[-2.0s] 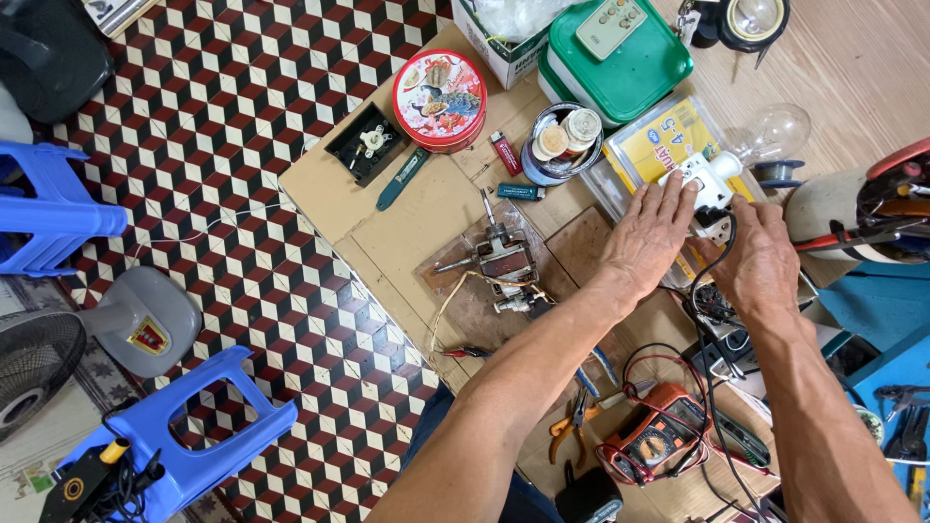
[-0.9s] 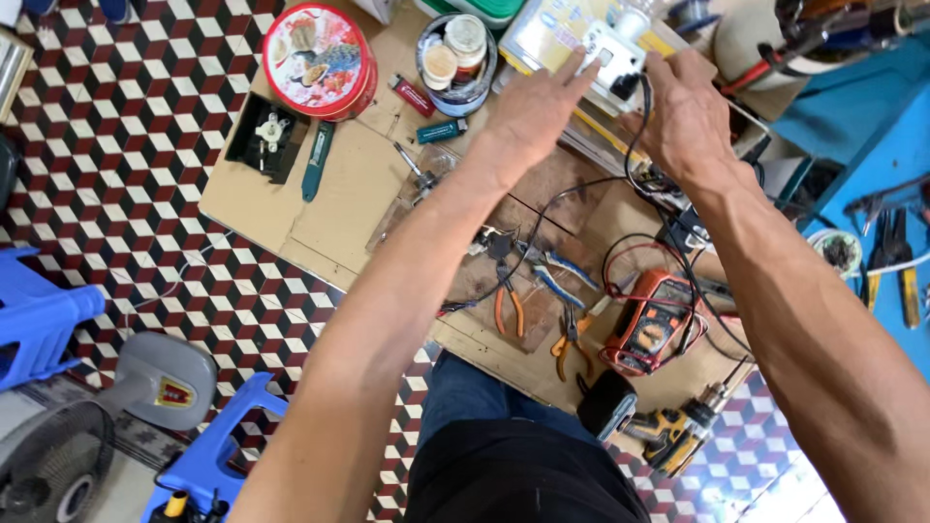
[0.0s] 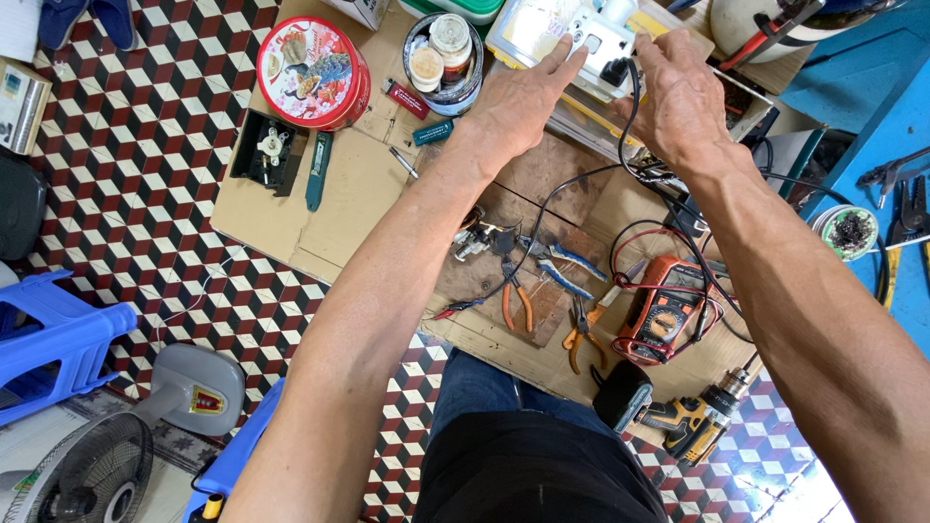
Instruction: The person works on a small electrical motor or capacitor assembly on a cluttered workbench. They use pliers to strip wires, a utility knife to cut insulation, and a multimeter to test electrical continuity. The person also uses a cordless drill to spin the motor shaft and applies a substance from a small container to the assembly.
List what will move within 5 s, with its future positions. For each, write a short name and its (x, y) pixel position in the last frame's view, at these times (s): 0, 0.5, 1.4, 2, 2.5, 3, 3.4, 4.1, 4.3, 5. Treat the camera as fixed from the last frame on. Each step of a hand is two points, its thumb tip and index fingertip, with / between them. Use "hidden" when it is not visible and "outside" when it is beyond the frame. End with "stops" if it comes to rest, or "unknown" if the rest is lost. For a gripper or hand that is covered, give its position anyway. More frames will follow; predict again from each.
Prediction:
left hand: (531, 113)/(579, 46) (527, 124)/(578, 47) (628, 305)/(604, 311) (625, 277)/(610, 277) (654, 251)/(672, 237) (633, 252)/(677, 226) (636, 256)/(671, 222) (631, 299)/(646, 266) (646, 282)/(656, 262) (641, 285)/(664, 239)
right hand: (617, 114)/(638, 36) (623, 104)/(642, 31) (680, 355)/(683, 346) (722, 257)/(731, 252) (715, 247)/(723, 233) (700, 242)/(705, 225) (702, 240)/(706, 220) (693, 243)/(701, 222) (694, 237)/(700, 221) (701, 234)/(707, 228)

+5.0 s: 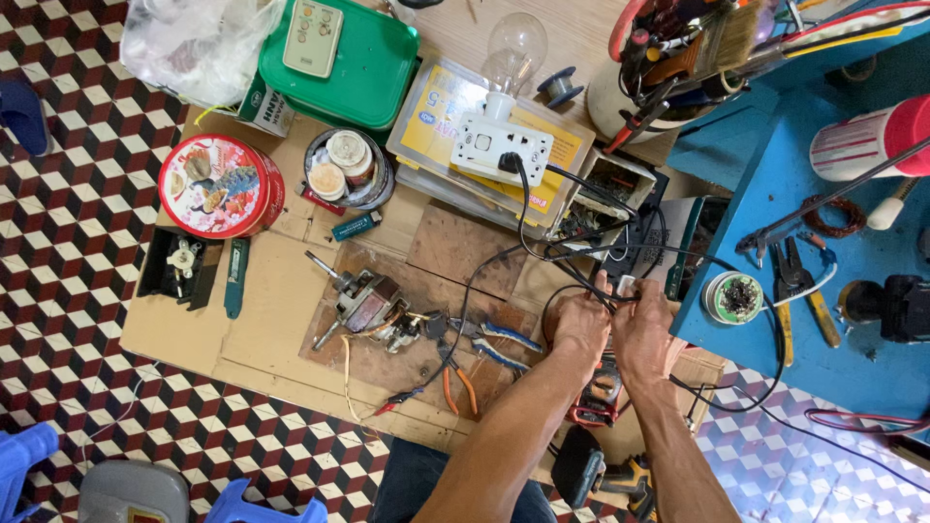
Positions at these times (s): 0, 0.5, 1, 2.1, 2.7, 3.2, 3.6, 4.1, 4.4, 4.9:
black test cable with alligator clips: (397, 400) (397, 400) (397, 400) (385, 410) (386, 408) (386, 418) (382, 432) (534, 386) (534, 428) (534, 428)
left hand: (583, 343)/(599, 295) (574, 374)/(575, 362) (385, 456)/(381, 444) (374, 409)/(375, 390) (366, 407)/(367, 394) (357, 387)/(363, 381) (341, 382)/(346, 383) (344, 411)/(352, 382) (316, 369)/(319, 355) (351, 367)/(355, 354)
right hand: (625, 293)/(630, 286) (604, 337)/(621, 307) (479, 416)/(478, 401) (399, 402)/(406, 386) (405, 396)/(415, 385) (395, 411)/(409, 389) (377, 435)/(388, 409) (485, 397)/(498, 363) (445, 330)/(459, 319) (433, 330)/(438, 327)

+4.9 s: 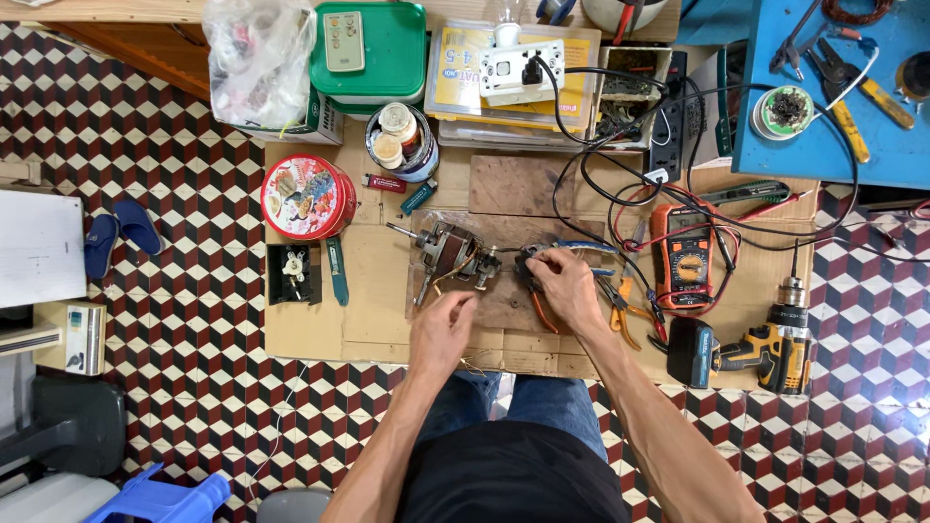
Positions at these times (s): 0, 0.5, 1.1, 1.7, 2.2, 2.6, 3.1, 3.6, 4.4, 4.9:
small black capacitor with leads: (526, 263) (527, 292) (530, 290) (522, 284) (515, 289) (512, 294) (517, 287) (510, 296) stops
left hand: (473, 302)/(472, 294) (510, 282)/(509, 276) (522, 274)/(519, 269) (510, 276)/(513, 279) (503, 271)/(504, 270) (501, 263)/(500, 265) (494, 271)/(500, 264) (490, 280)/(496, 272) (482, 271)/(493, 274) (494, 276)/(498, 275)
right hand: (533, 263)/(536, 261) (540, 277)/(536, 279) (538, 280)/(539, 276) (528, 276)/(528, 265) (517, 283)/(522, 277) (517, 284)/(526, 279) (562, 316)/(559, 309) (595, 337)/(595, 327) (572, 334)/(572, 323) (534, 271)/(525, 282)

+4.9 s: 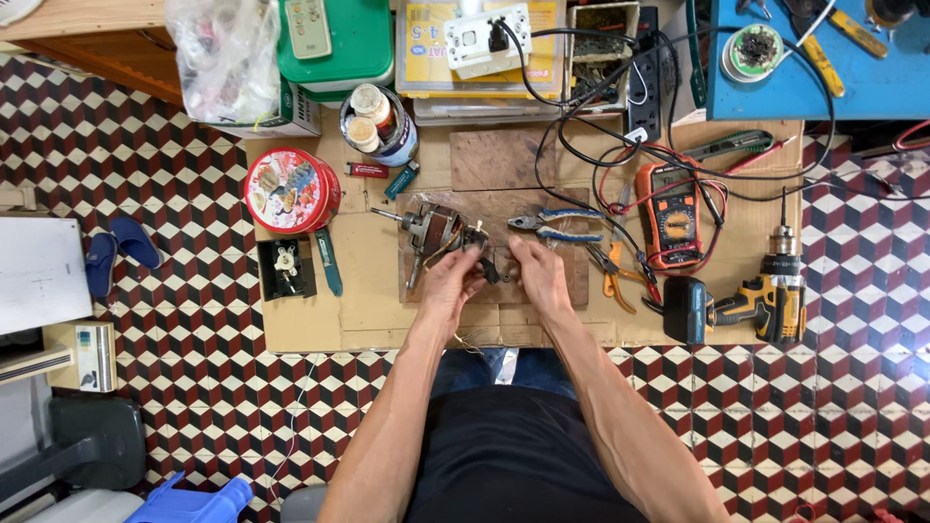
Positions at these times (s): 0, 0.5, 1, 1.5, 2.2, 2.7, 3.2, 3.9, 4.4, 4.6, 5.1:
small electric fan motor: (436, 231) (436, 231) (436, 226) (445, 231) (443, 232) (444, 226) (444, 226) (448, 234) (424, 235) (423, 244) (423, 244)
small black capacitor with leads: (490, 272) (479, 252) (486, 275) (492, 308) (509, 318) (498, 320) (471, 314) (459, 316) (480, 309) (493, 304) hidden
orange-handled side cutters: (516, 261) (493, 245) (513, 258) (534, 271) (534, 271) (534, 271) (534, 271) (533, 263) (557, 270) (561, 258) (570, 252)
left hand: (472, 252)/(476, 252) (494, 263)/(488, 269) (485, 260)/(484, 252) (479, 262)/(488, 264) (483, 272)/(485, 268) (479, 275)/(486, 270) (474, 272)/(482, 269) (470, 271)/(479, 273) (481, 266)/(487, 263) (483, 262)/(490, 260) (480, 271)/(486, 270)
right hand: (511, 243)/(505, 256) (491, 240)/(488, 247) (505, 237)/(503, 232) (503, 287)/(498, 277) (508, 302)/(498, 293) (501, 308)/(493, 299) (511, 311)/(503, 303) (536, 288)/(552, 264) (558, 269)/(561, 282) (563, 267)/(560, 238) (573, 264)/(585, 248)

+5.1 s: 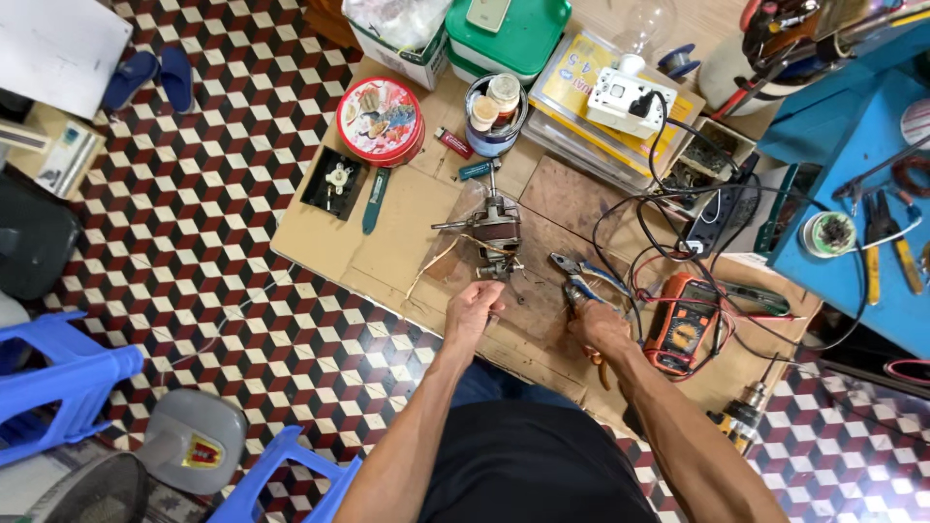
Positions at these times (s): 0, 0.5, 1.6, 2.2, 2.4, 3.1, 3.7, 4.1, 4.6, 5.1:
small black capacitor with leads: hidden hidden hidden hidden hidden hidden (492, 336) (519, 324) (542, 333) (563, 340)
orange-handled side cutters: (575, 314) (541, 309) (536, 298) (531, 301) (532, 299) (526, 297) (577, 319) (594, 309) stops
left hand: (499, 286)/(502, 289) (507, 291)/(506, 288) (507, 290)/(503, 288) (505, 290)/(502, 285) (507, 289)/(505, 283) (507, 292)/(499, 293) (502, 300)/(508, 293) (522, 293)/(524, 286) (569, 270)/(564, 276) (576, 313)/(579, 310)
right hand: (571, 326)/(586, 318) (546, 321)/(543, 308) (542, 310)/(545, 301) (520, 308)/(542, 314) (524, 302)/(541, 307) (523, 308)/(543, 316) (578, 333)/(586, 315) (530, 320)/(537, 306) (569, 291)/(569, 298) (570, 317)/(566, 313)

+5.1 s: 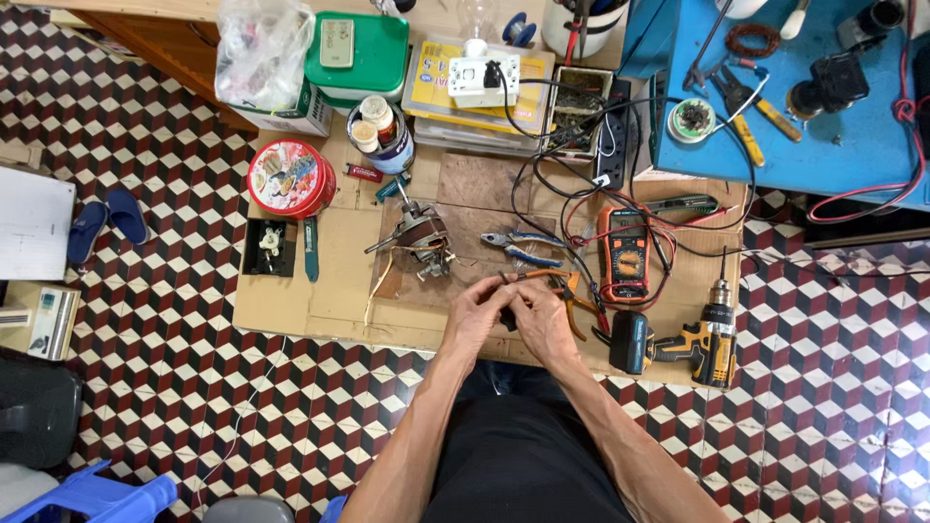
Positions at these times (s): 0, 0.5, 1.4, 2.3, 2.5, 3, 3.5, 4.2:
small black capacitor with leads: (509, 317) (493, 312) hidden (444, 353) (457, 353) (480, 329) (499, 325) (443, 298)
green and black utility knife: (684, 205) (684, 205) (684, 205) (684, 205) (684, 205) (684, 205) (652, 193) (611, 322)
left hand: (507, 287)/(514, 284) (489, 302)/(487, 294) (499, 316)/(489, 316) (444, 320)/(454, 315) (459, 322)/(463, 313) (486, 293)/(492, 296) (507, 289)/(511, 294) (439, 265)/(449, 264)
right hand: (507, 293)/(505, 291) (503, 308)/(504, 290) (500, 298)/(501, 311) (563, 304)/(568, 300) (567, 300)/(577, 293) (677, 253)/(676, 260) (656, 182)/(655, 168) (619, 326)/(609, 318)

